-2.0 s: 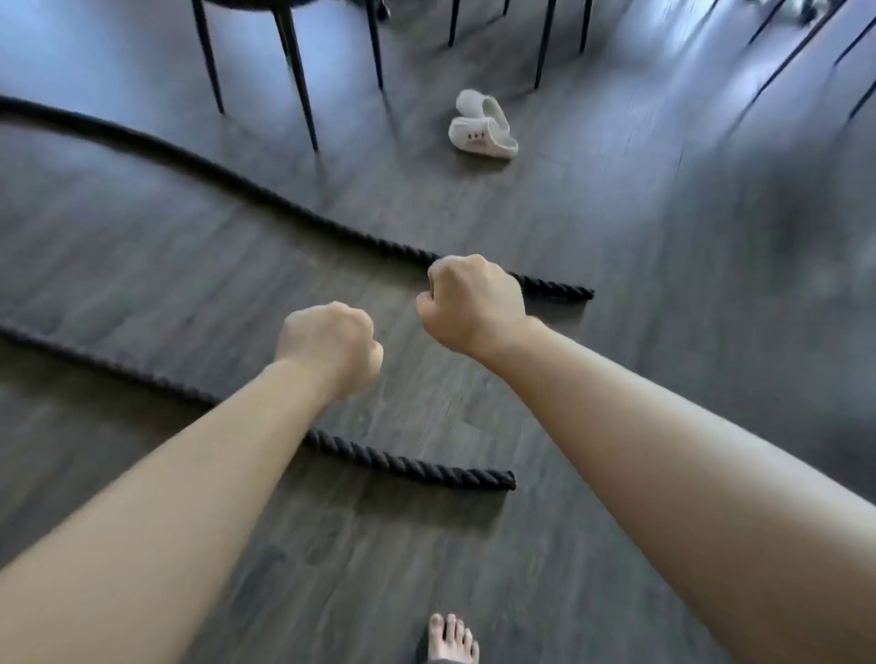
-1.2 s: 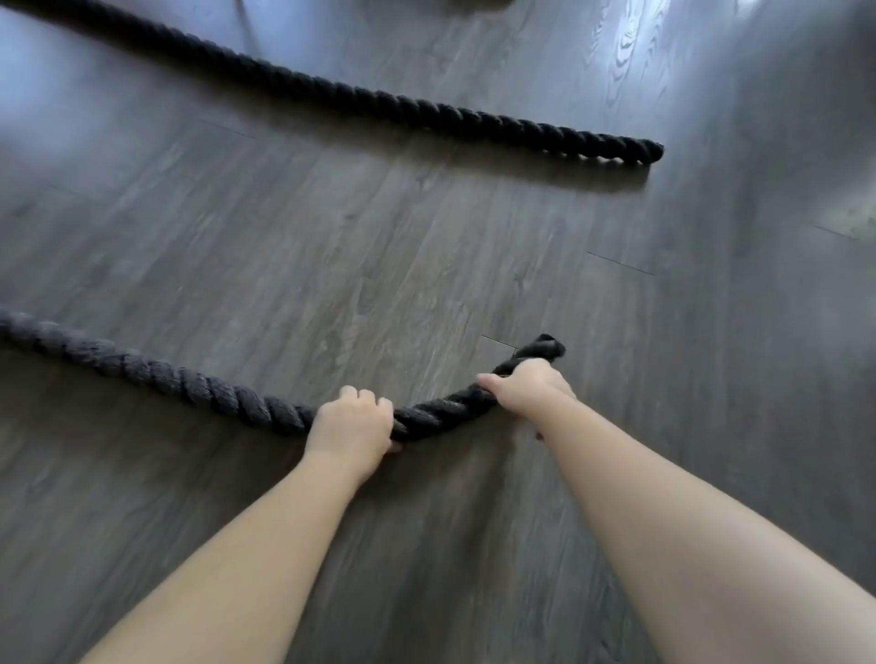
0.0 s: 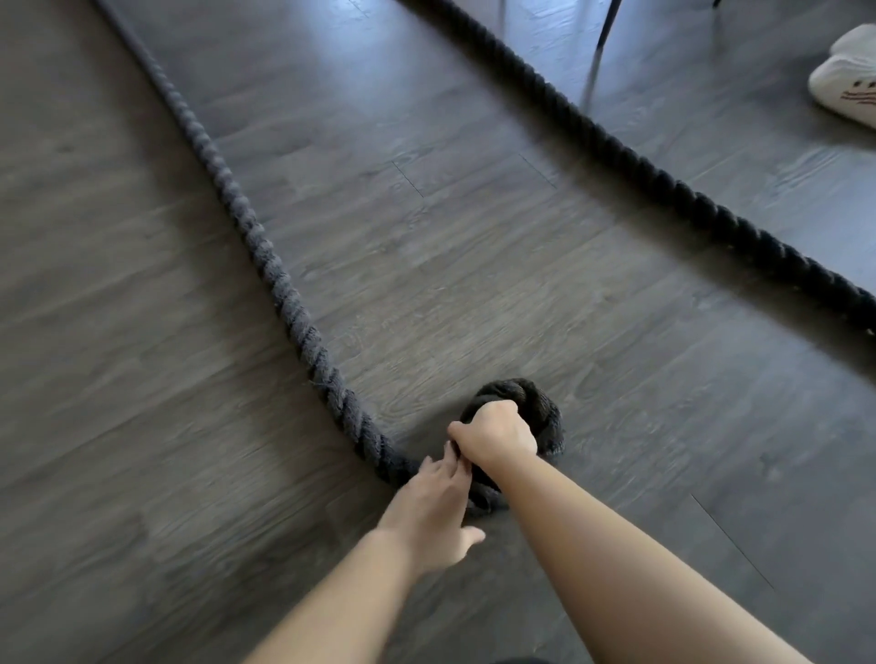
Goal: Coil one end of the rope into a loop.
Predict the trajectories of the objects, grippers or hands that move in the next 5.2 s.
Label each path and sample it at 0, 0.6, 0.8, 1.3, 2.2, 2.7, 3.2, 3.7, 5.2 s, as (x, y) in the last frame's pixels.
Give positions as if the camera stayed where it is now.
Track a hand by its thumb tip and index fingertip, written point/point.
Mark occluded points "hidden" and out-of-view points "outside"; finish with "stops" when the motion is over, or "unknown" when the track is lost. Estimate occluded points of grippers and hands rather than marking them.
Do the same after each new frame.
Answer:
thick black battle rope: (520, 397) (381, 320) (352, 321) (290, 226) (203, 124) (205, 116) (213, 82) (229, 60) (183, 27)
left hand: (480, 528)/(459, 436) (294, 419)/(370, 349) (312, 457)/(349, 367) (356, 387)/(326, 338) (295, 324)/(292, 279) (255, 296)/(269, 238) (293, 254)/(279, 228) (269, 240)/(275, 189) (166, 179)/(214, 117)
right hand: (456, 426)/(493, 423) (379, 390)/(367, 363) (370, 396)/(350, 371) (347, 329)/(420, 319) (312, 284)/(378, 253) (332, 249)/(369, 210) (319, 216)/(361, 170) (309, 189)/(338, 139) (264, 162)/(304, 124)

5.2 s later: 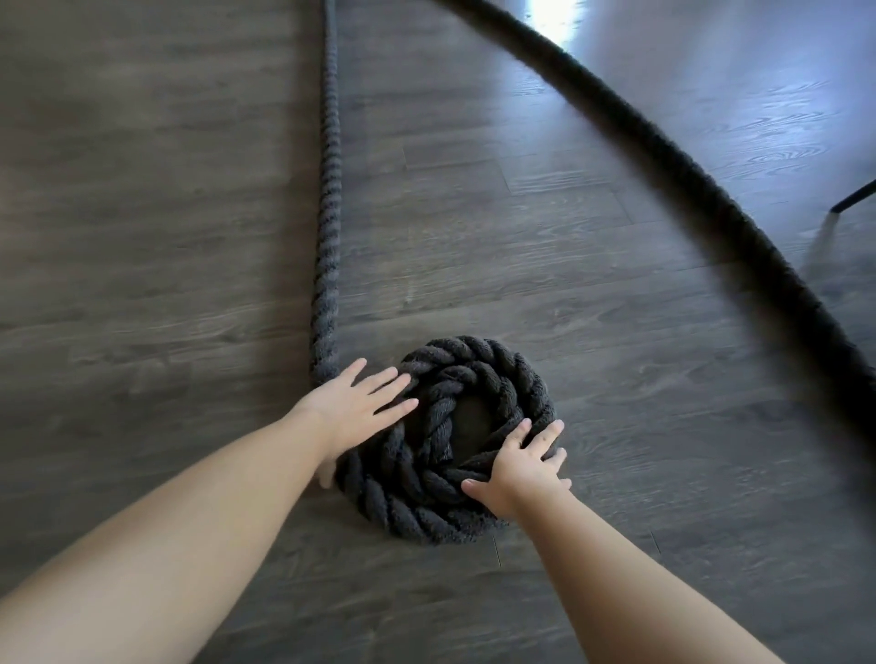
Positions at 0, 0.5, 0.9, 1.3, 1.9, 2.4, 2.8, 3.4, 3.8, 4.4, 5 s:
thick black battle rope: (445, 381) (410, 309) (420, 283) (415, 266) (416, 262) (410, 250) (407, 232) (387, 211) (374, 186) (374, 161) (390, 145)
left hand: (323, 470)/(415, 389) (407, 439)/(383, 359) (345, 383)/(384, 328) (368, 366)/(378, 309) (436, 379)/(413, 345) (346, 357)/(390, 282) (393, 357)/(386, 281) (354, 325)/(385, 252) (441, 277)/(403, 225) (377, 260)/(380, 194) (395, 207)/(386, 188)
right hand: (460, 477)/(529, 417) (441, 396)/(487, 364) (417, 380)/(459, 342) (437, 363)/(461, 317) (414, 319)/(490, 298) (421, 311)/(490, 272) (423, 295)/(491, 284) (419, 266)/(478, 238) (428, 214)/(477, 184) (423, 209)/(460, 175) (404, 201)/(452, 174)

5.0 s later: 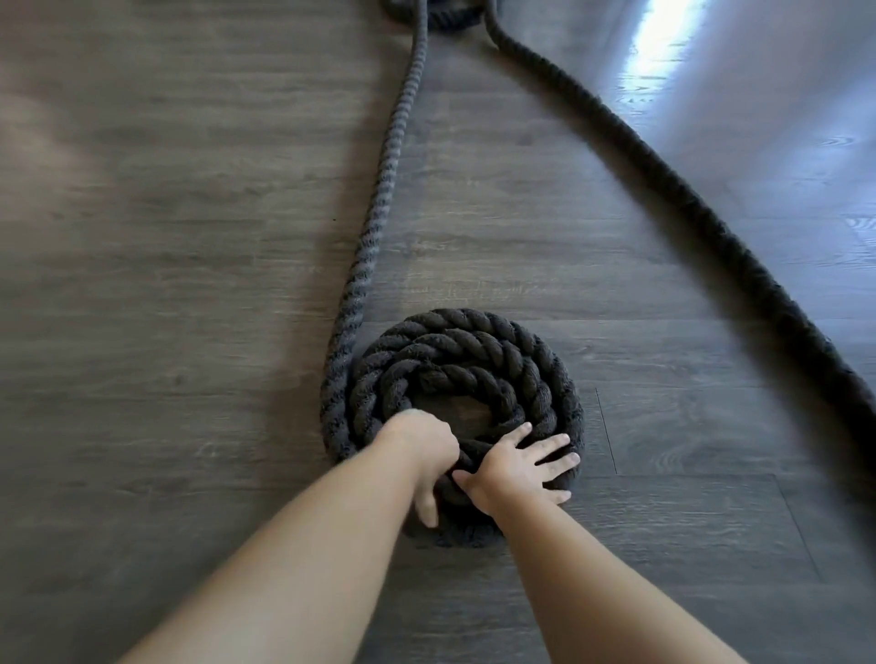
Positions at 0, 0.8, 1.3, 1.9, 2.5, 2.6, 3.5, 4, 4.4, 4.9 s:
thick black battle rope: (445, 376) (427, 302) (438, 272) (426, 248) (427, 199) (430, 196) (428, 182) (429, 161) (449, 168) (432, 136)
left hand: (435, 520)/(429, 449) (400, 434)/(411, 342) (362, 366)/(419, 300) (376, 347)/(401, 272) (479, 286)/(436, 231) (485, 279)/(439, 227) (404, 259)/(418, 195) (452, 230)/(429, 186) (369, 184)/(428, 153) (411, 178)/(412, 132)
right hand: (453, 470)/(530, 425) (469, 366)/(505, 338) (444, 362)/(499, 329) (476, 309)/(512, 273) (454, 237)/(507, 212) (456, 234)/(505, 207) (468, 218)/(499, 187) (457, 210)/(506, 186) (458, 204)/(499, 177) (460, 159)/(491, 137)

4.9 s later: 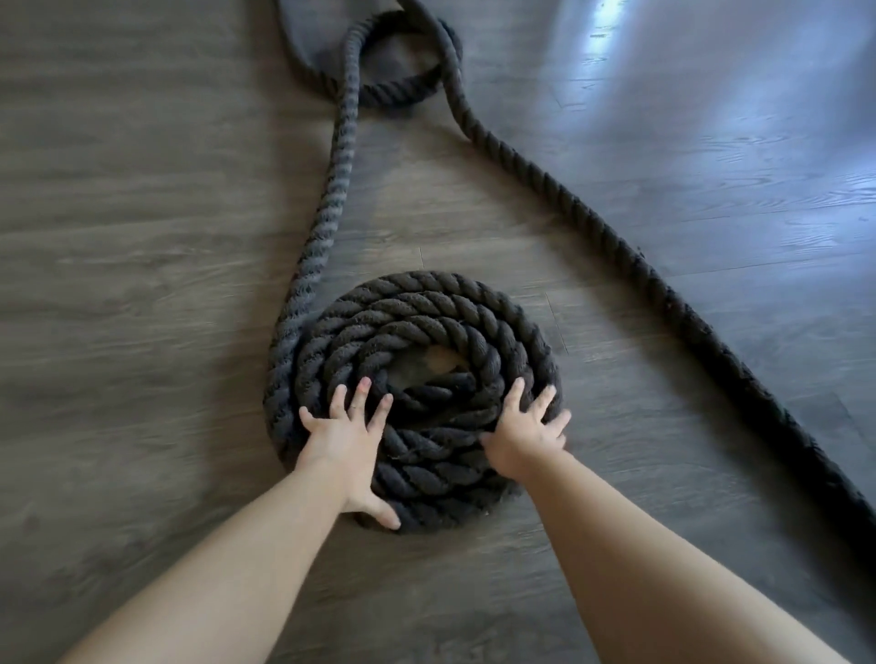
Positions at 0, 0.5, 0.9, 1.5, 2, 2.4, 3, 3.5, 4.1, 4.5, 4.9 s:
thick black battle rope: (424, 397) (421, 373) (409, 350) (414, 309) (420, 275) (420, 265) (414, 250) (413, 243) (383, 210) (365, 187) (354, 181)
left hand: (407, 521)/(388, 389) (337, 452)/(374, 344) (340, 445)/(342, 336) (404, 387)/(378, 324) (381, 361)/(365, 273) (401, 341)/(371, 270) (421, 317)/(374, 260) (364, 302)/(361, 248) (323, 259)/(345, 181) (352, 240)/(327, 184) (357, 232)/(326, 186)
right hand: (476, 434)/(518, 379) (437, 436)/(497, 373) (461, 393)/(495, 323) (430, 337)/(498, 292) (452, 284)/(487, 227) (456, 269)/(480, 215) (455, 241)/(491, 191) (435, 252)/(484, 207) (424, 207)/(440, 168) (415, 171)/(425, 130) (387, 176)/(440, 148)

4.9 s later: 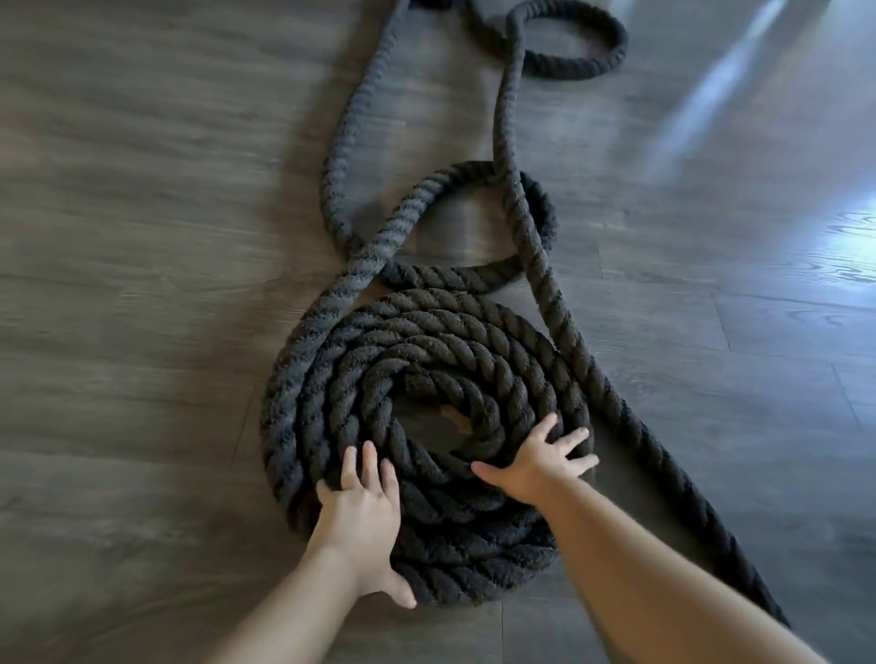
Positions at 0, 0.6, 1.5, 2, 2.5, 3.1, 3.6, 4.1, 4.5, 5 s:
thick black battle rope: (427, 463) (432, 440) (422, 449) (418, 477) (405, 481) (413, 421) (412, 415) (492, 385) (498, 399) (474, 357)
left hand: (414, 605)/(385, 461) (341, 537)/(372, 404) (324, 519)/(384, 393) (394, 510)/(372, 477) (240, 434)/(197, 403) (296, 550)/(335, 436) (327, 544)/(384, 433) (362, 411)/(351, 385) (243, 307)/(192, 291) (193, 550)/(127, 550)
right hand: (476, 463)/(559, 415) (477, 438)/(544, 377) (484, 410)/(485, 327) (464, 391)/(439, 311) (433, 402)/(492, 338) (451, 375)/(441, 293) (410, 361)/(446, 317) (366, 411)/(436, 366) (365, 414)/(428, 364) (372, 419)/(404, 345)

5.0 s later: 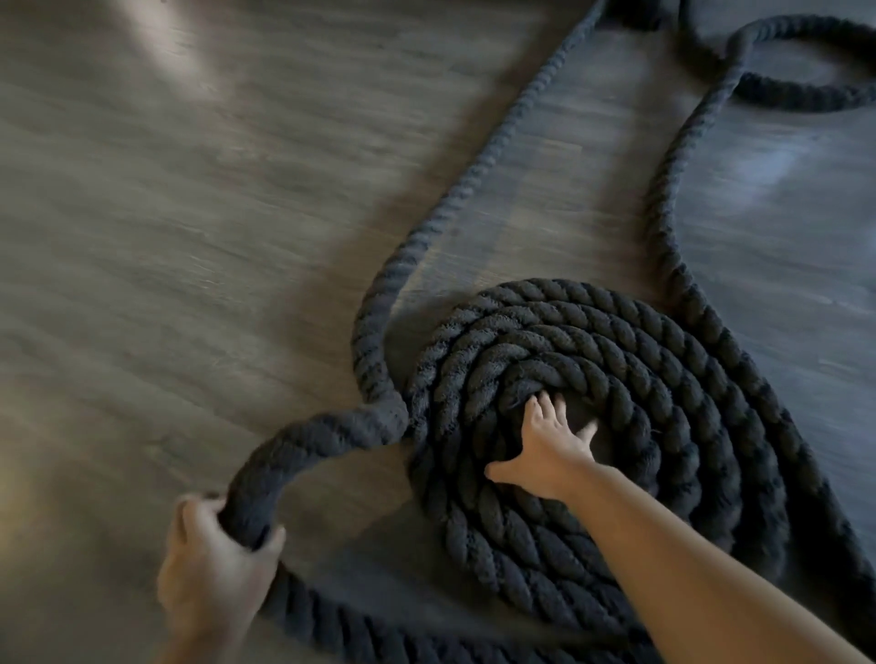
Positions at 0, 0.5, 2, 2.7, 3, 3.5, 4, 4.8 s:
thick black battle rope: (623, 431) (626, 430) (530, 336) (565, 308) (575, 290) (551, 255) (543, 226) (540, 155)
left hand: (284, 542)/(232, 522) (334, 517)/(242, 442) (398, 549)/(467, 415) (602, 438)/(542, 322) (563, 384)/(527, 299) (591, 333)/(536, 273) (544, 287)/(533, 234) (545, 233)/(530, 172)
right hand: (483, 465)/(534, 391) (485, 469)/(533, 391) (509, 466)/(481, 384) (574, 334)/(646, 334) (587, 336)/(669, 308) (592, 271)/(635, 229) (563, 260)/(630, 228) (548, 194)/(613, 170)

